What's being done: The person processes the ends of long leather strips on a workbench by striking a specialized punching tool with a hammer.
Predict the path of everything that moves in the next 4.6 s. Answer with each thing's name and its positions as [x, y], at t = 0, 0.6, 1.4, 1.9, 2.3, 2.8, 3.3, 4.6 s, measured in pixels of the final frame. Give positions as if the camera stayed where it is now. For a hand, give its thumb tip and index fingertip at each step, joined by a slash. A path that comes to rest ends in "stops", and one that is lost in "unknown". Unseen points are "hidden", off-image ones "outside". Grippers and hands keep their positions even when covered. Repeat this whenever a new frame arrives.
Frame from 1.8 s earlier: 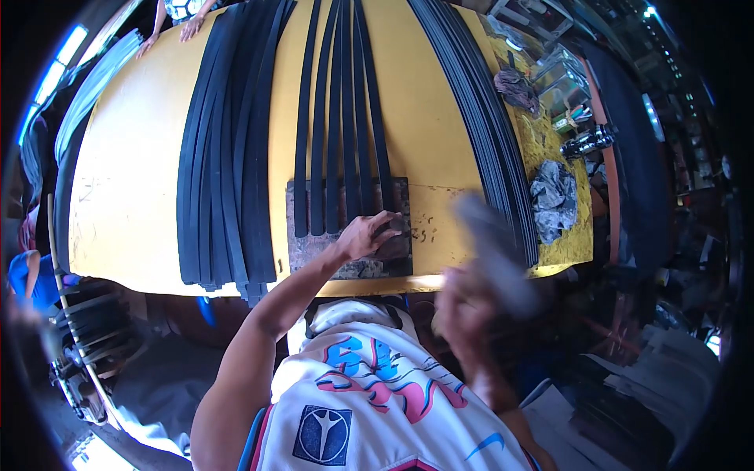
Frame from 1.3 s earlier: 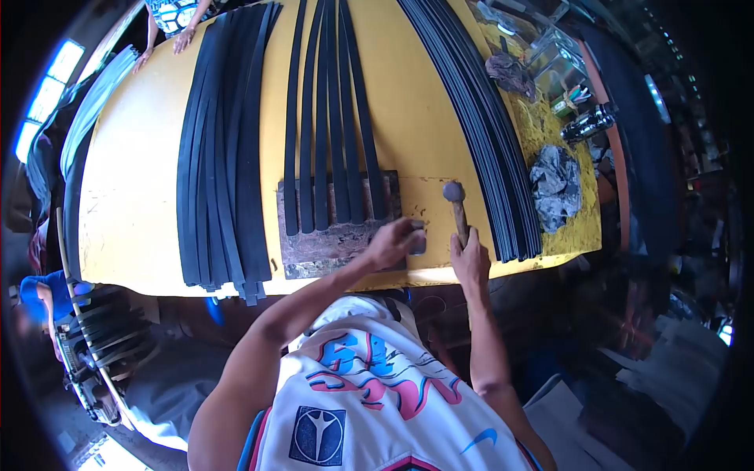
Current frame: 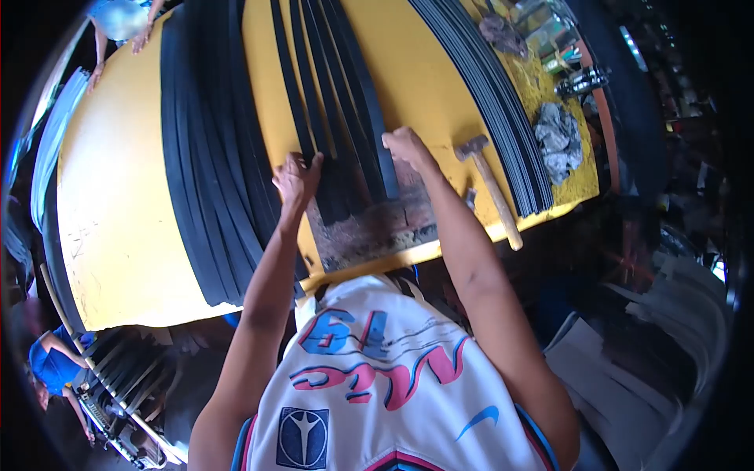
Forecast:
bunch of round-tipped black leather strips: [330, 100] [318, 65] [323, 52] [364, 90] [484, 162] [513, 113] [477, 82] [484, 99]
left hand: [322, 158]/[300, 159] [331, 131]/[332, 137] [344, 109]/[359, 116] [345, 85]/[364, 79] [382, 41]/[404, 41] [519, 4]/[518, 10] [460, 8]/[438, 3] [515, 93]/[490, 77]
right hand: [381, 143]/[389, 147] [360, 147]/[382, 132] [342, 135]/[361, 124] [421, 198]/[435, 166] [570, 281]/[568, 266] [552, 262]/[552, 251] [558, 230]/[558, 226] [553, 187]/[555, 184]

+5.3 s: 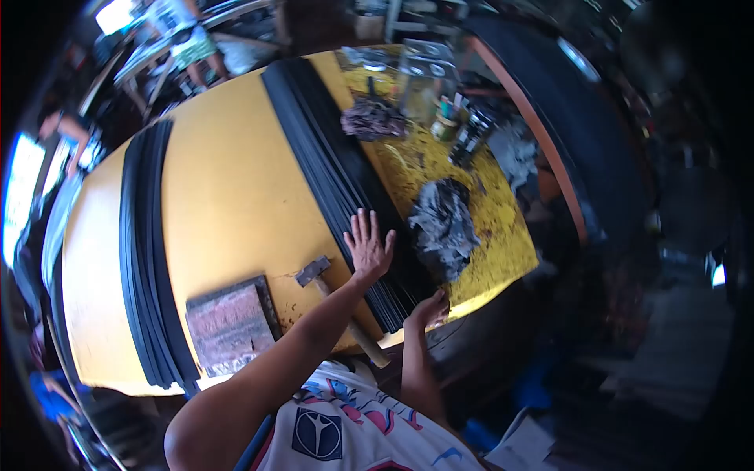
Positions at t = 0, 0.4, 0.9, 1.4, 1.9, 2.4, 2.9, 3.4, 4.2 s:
wooden-handled hammer: [342, 311] [342, 311] [316, 299] [295, 295] [298, 302] stops
bunch of round-tipped black leather strips: [348, 200] [340, 186] [340, 186] hidden hidden hidden hidden hidden hidden
left hand: [392, 233]/[370, 212] [266, 257]/[252, 241] [153, 337]/[151, 329] [159, 346]/[156, 339] [152, 381]/[150, 376] [146, 361]/[144, 356] [140, 356]/[137, 351] stops
right hand: [440, 290]/[443, 295] [368, 317]/[380, 303] [320, 317]/[331, 308] [297, 309]/[307, 300] [181, 352]/[183, 338] [174, 327]/[184, 312] [143, 321]/[148, 309] [147, 312]/[150, 303] [148, 314]/[156, 304]

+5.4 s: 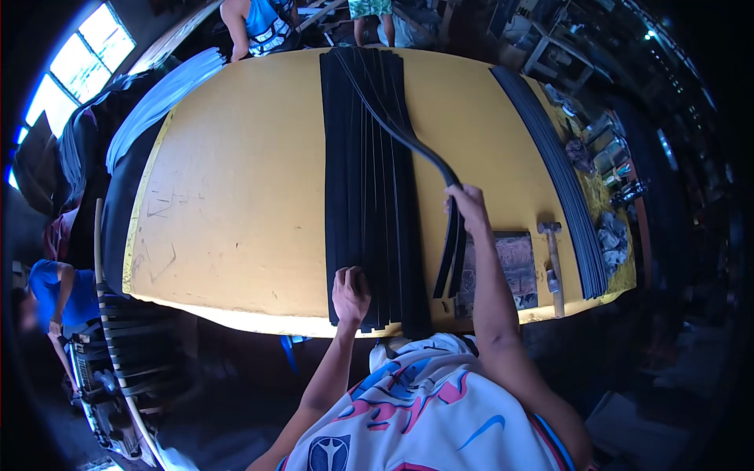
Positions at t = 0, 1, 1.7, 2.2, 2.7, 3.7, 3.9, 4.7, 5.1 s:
bunch of square-ended black leather strips: [431, 157] [416, 194] [439, 190] [500, 230] [562, 263] [516, 186] [505, 188] [543, 225] [544, 228]
left hand: [360, 276]/[359, 270] [362, 276]/[359, 269] [450, 204]/[466, 211] [481, 210]/[495, 209] [522, 207]/[535, 201] [495, 102]/[472, 100] [463, 223]/[462, 209] [515, 330]/[517, 312] [530, 319]/[532, 298]
right hand: [446, 191]/[449, 197] [424, 232]/[433, 227] [464, 257]/[475, 241] [543, 330]/[553, 306] [595, 376]/[604, 356] [520, 308]/[532, 299] [511, 289]/[521, 279] [549, 266]/[546, 264] [551, 268]/[548, 265]

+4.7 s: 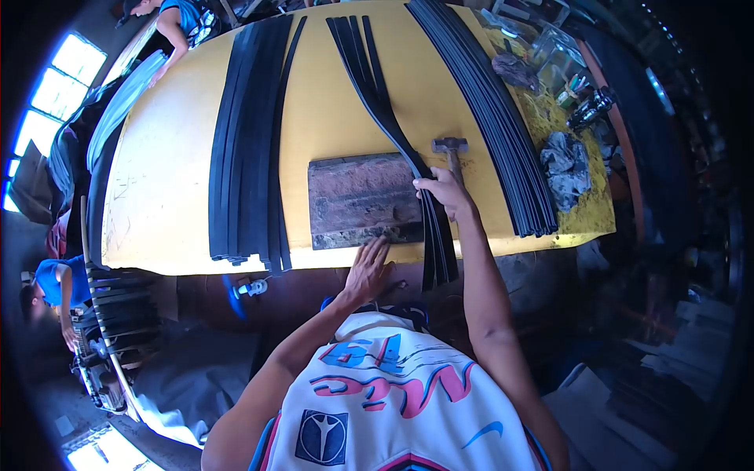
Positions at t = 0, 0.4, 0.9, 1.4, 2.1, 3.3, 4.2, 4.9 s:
bunch of square-ended black leather strips: [395, 132] [399, 136] [397, 140] [387, 144] [376, 151] [353, 111] [352, 98] [355, 91]
left hand: [389, 266]/[387, 243] [408, 253]/[407, 226] [416, 272]/[423, 250] [383, 185]/[395, 193] [398, 202]/[406, 205] [358, 148]/[354, 148] [344, 132]/[343, 137] [367, 190]/[358, 151]
right hand: [414, 182]/[416, 181] [420, 185]/[421, 182] [414, 189]/[416, 184] [394, 179]/[390, 182] [414, 277]/[403, 270] [368, 184]/[366, 178] [370, 157]/[373, 151] [387, 146]/[401, 138]

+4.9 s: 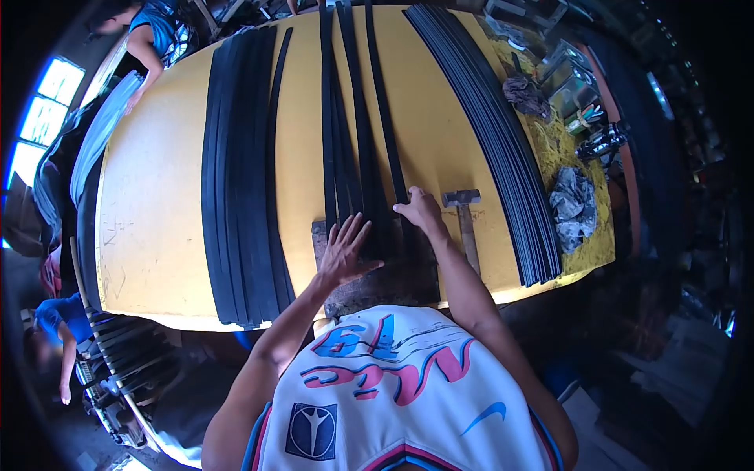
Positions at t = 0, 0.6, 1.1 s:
left hand: [380, 262]/[368, 219] [387, 271]/[367, 219] [395, 263]/[393, 223]
right hand: [397, 205]/[411, 192] [372, 187]/[384, 179] [388, 200]/[397, 190]

